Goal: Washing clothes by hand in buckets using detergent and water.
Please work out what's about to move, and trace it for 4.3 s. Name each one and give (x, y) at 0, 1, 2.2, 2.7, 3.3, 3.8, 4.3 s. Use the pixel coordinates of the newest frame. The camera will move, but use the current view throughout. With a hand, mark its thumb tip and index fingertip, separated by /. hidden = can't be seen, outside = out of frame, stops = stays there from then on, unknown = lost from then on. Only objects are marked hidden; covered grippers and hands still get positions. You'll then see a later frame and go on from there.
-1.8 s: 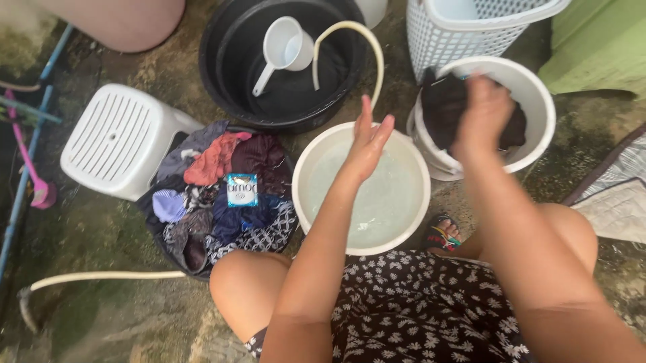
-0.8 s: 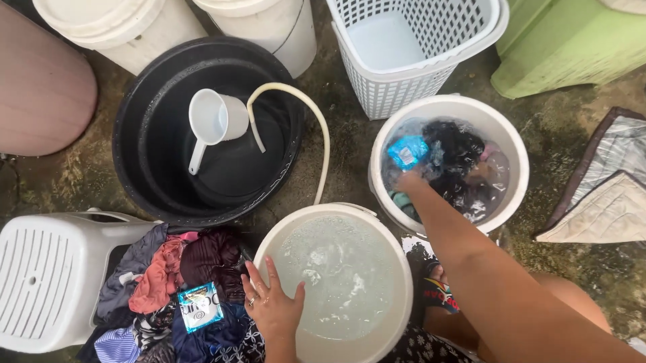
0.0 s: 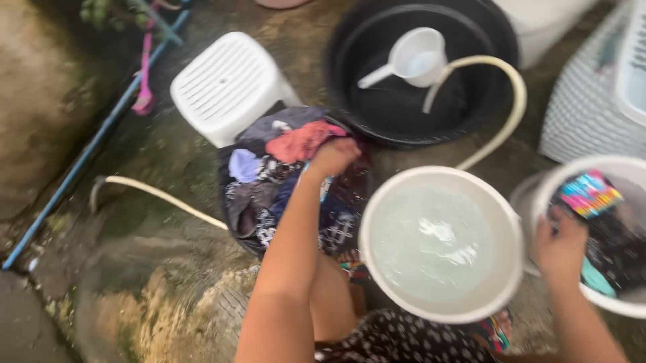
white plastic stool: (232, 89) (195, 108) (225, 101) (74, 149) (91, 362) outside outside
white plastic water dipper: (416, 57) (416, 57) (457, 63) (429, 53) (180, 228) (131, 296) (259, 207)
white bucket with grey handle: (596, 232) (544, 205) (544, 205) (544, 205) hidden hidden hidden
left hand: (355, 158)/(354, 156) (196, 144)/(205, 136) (201, 126)/(211, 118) (7, 172)/(18, 152) (81, 329)/(74, 351) outside outside
right hand: (544, 222)/(555, 219) (527, 250)/(568, 238) (444, 98)/(439, 100) (447, 94)/(442, 97) (196, 267)/(195, 255) outside/(148, 334) (252, 260)/(255, 256)

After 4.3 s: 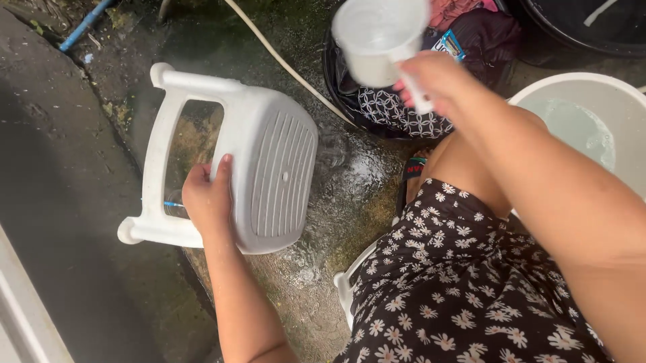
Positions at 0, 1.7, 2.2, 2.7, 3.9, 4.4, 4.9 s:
white plastic stool: (237, 166) hidden hidden outside hidden outside outside
white plastic water dipper: (382, 38) outside stops
right hand: (402, 66)/(399, 66) outside outside outside/(630, 293) outside unknown

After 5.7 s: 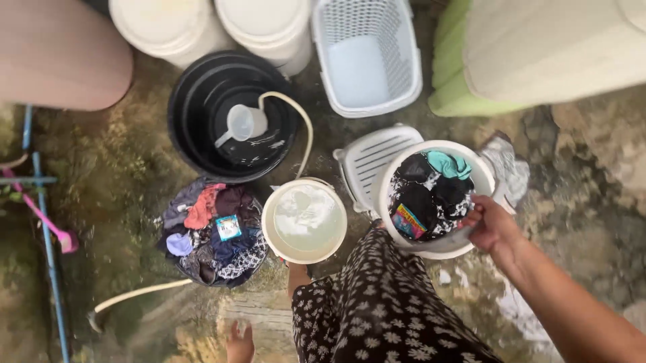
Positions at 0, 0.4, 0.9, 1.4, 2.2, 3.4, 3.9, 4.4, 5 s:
white bucket with grey handle: (436, 199) (411, 175) (415, 173) (363, 168) stops
cream bucket of water: (304, 221) (304, 221) (304, 221) (304, 221) (304, 221) (310, 188) (313, 198) (299, 191) (304, 190)
left hand: (250, 319)/(232, 315) outside (280, 327)/(275, 320) (313, 312)/(304, 318) (367, 333)/(365, 335) (364, 266)/(363, 263) (325, 258)/(312, 238) (324, 231)/(318, 218) (237, 221)/(212, 217)
right hand: (472, 194)/(482, 206) (431, 165)/(443, 175) (437, 159)/(444, 170) (444, 258)/(443, 261) (354, 315)/(352, 315) (344, 193)/(361, 183) (351, 204)/(352, 199) (327, 196)/(340, 179) (296, 223)/(302, 218)

